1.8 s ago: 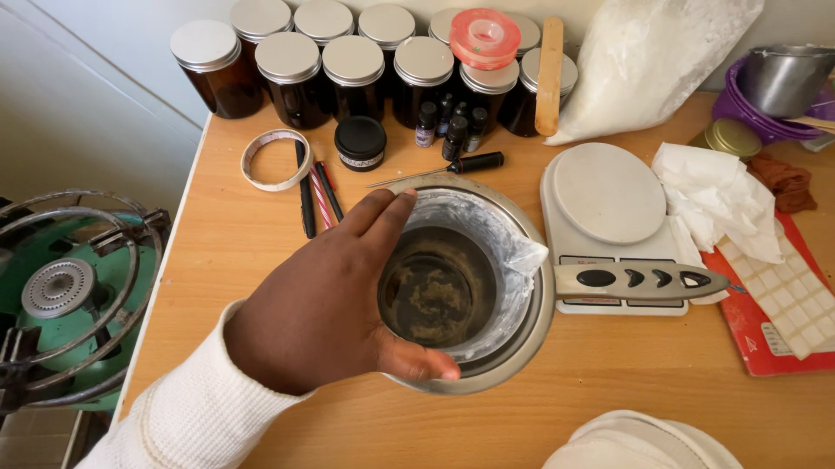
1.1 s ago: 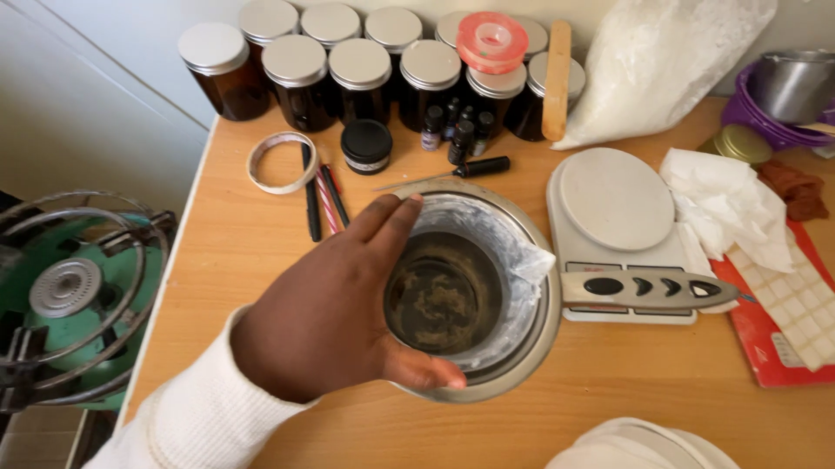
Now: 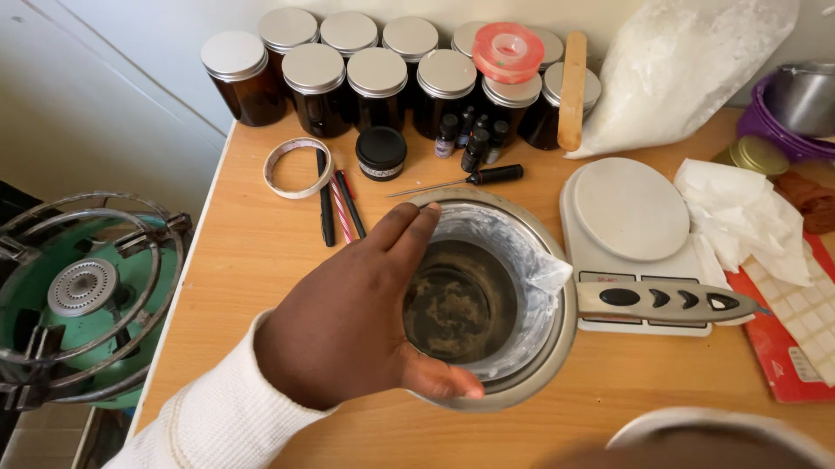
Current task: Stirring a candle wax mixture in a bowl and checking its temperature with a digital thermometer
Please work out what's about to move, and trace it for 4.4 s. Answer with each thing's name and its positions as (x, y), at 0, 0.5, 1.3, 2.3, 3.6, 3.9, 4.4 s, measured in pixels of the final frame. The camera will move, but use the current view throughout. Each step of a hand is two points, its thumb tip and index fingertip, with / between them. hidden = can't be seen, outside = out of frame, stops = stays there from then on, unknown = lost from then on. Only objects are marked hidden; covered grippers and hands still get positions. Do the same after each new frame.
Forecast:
digital probe thermometer: (492, 176) (492, 176) (476, 177) (546, 127) (617, 169) (591, 177) (556, 195)
translucent plastic measuring jug: (472, 290) (480, 300) (479, 307) (481, 303) (476, 296) stops
left hand: (473, 403)/(429, 202) (486, 417)/(433, 212) (498, 425)/(436, 217) (491, 416)/(434, 210) (494, 403)/(431, 208) stops
right hand: outside (476, 156)/(472, 158) (476, 199)/(469, 206) (564, 153)/(566, 128) (657, 142)/(657, 96) (625, 151)/(622, 108) (585, 172)/(576, 127)

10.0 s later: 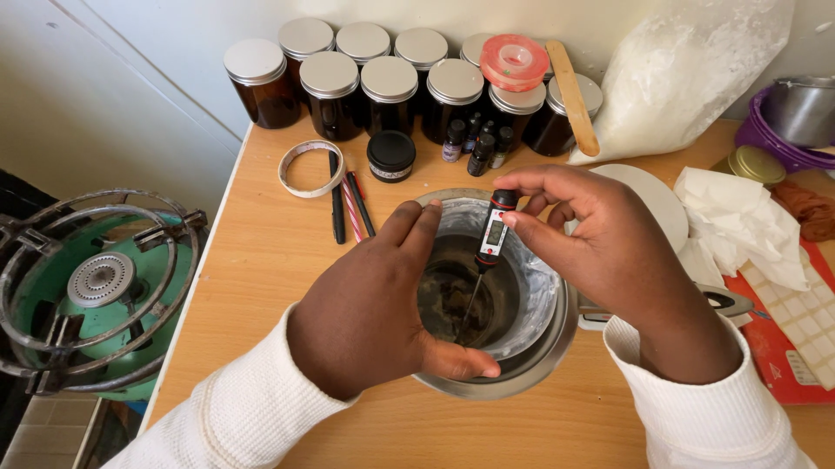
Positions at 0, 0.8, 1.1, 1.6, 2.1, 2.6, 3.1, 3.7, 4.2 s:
digital probe thermometer: (494, 233) (516, 228) (514, 227) (510, 227) (506, 227) (510, 225) (504, 229) (514, 226) (512, 227)
left hand: (491, 381)/(434, 202) (490, 417)/(441, 192) (479, 382)/(430, 179) (349, 261)/(371, 252) (376, 286)/(386, 254) (382, 288)/(379, 237) (381, 283)/(390, 245) (390, 286)/(396, 248) (391, 288)/(395, 250)
right hand: (504, 219)/(494, 187) (529, 218)/(523, 177) (530, 218)/(525, 179) (525, 219)/(521, 180) (524, 223)/(520, 182) (526, 220)/(522, 181) (520, 226)/(515, 184) (528, 220)/(527, 179) (526, 219)/(524, 180)

